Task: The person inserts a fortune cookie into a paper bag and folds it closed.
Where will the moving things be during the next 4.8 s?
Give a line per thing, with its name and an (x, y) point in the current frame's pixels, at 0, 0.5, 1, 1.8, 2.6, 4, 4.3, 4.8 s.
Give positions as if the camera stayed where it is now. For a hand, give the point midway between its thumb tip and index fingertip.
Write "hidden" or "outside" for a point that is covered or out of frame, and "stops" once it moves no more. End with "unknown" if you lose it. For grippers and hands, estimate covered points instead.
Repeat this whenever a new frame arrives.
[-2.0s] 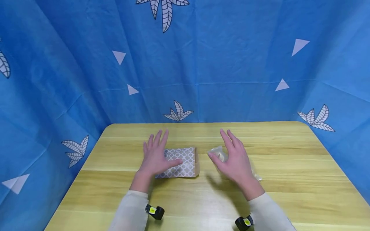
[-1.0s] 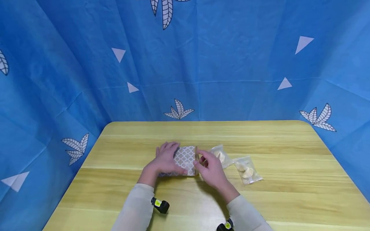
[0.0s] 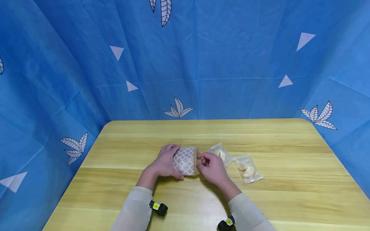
right hand: (199, 162) (198, 162) (196, 160) (198, 160) (211, 149) (223, 151) (225, 153) (225, 154)

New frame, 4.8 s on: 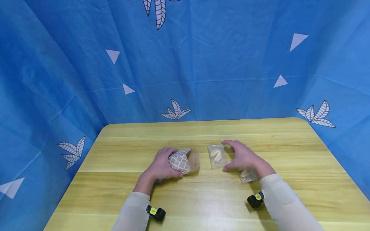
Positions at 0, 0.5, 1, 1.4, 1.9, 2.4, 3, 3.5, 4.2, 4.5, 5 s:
fortune cookie in clear wrapper: (217, 156) (217, 156) (218, 156) (218, 155) (208, 157) (202, 161) (199, 159) (196, 160) stops
right hand: (222, 155) (222, 155) (222, 157) (222, 156) (213, 158) (208, 161) (205, 159) (202, 160) (207, 157) (206, 157) (204, 157)

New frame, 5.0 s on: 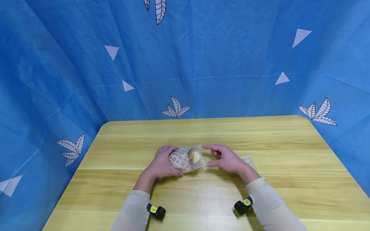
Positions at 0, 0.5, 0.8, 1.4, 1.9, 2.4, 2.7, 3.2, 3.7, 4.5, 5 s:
right hand: (205, 155) (205, 155) (205, 155) (201, 157) (200, 156) (198, 157) (195, 158) (195, 158) (193, 158) (194, 158) (214, 155)

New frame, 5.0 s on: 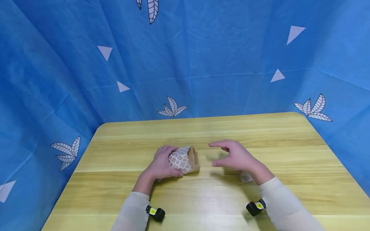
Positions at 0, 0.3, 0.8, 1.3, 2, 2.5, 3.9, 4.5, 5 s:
fortune cookie in clear wrapper: (246, 177) (246, 177) (245, 168) (242, 168) (219, 163) (212, 160) (211, 159) (202, 161) (199, 158)
right hand: (211, 154) (227, 154) (245, 162) (243, 164) (220, 160) (214, 157) (217, 158) (208, 158) (205, 157)

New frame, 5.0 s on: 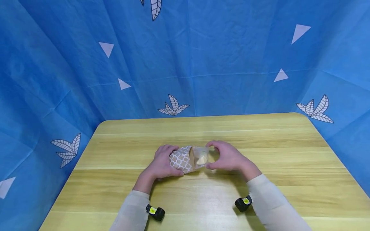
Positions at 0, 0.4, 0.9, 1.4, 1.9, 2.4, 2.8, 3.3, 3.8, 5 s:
patterned paper bag: (179, 160) (179, 160) (179, 160) (179, 160) (179, 160) (179, 160) (179, 160) (180, 160) (180, 160) (184, 170)
fortune cookie in clear wrapper: (201, 158) (197, 158) (195, 158) (195, 159) (193, 159) (192, 159) hidden hidden hidden hidden
right hand: (207, 156) (202, 155) (200, 154) (203, 156) (201, 156) (198, 157) (195, 156) (193, 157) (193, 158) (210, 149)

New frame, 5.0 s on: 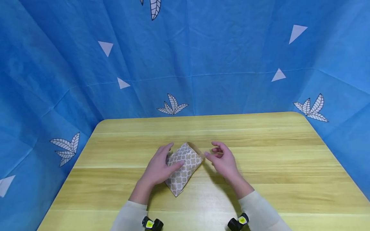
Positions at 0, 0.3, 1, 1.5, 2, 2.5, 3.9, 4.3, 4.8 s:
patterned paper bag: (183, 168) (187, 169) (193, 169) (192, 169) (194, 167) (197, 169) (199, 174) (199, 177) (198, 182)
left hand: (180, 151) (183, 153) (184, 153) (184, 150) (191, 149) (192, 150) (195, 155) (195, 159) (197, 161)
right hand: (209, 148) (209, 149) (205, 152) (203, 150) (202, 150) (201, 150) (204, 153) (203, 153) (203, 156)

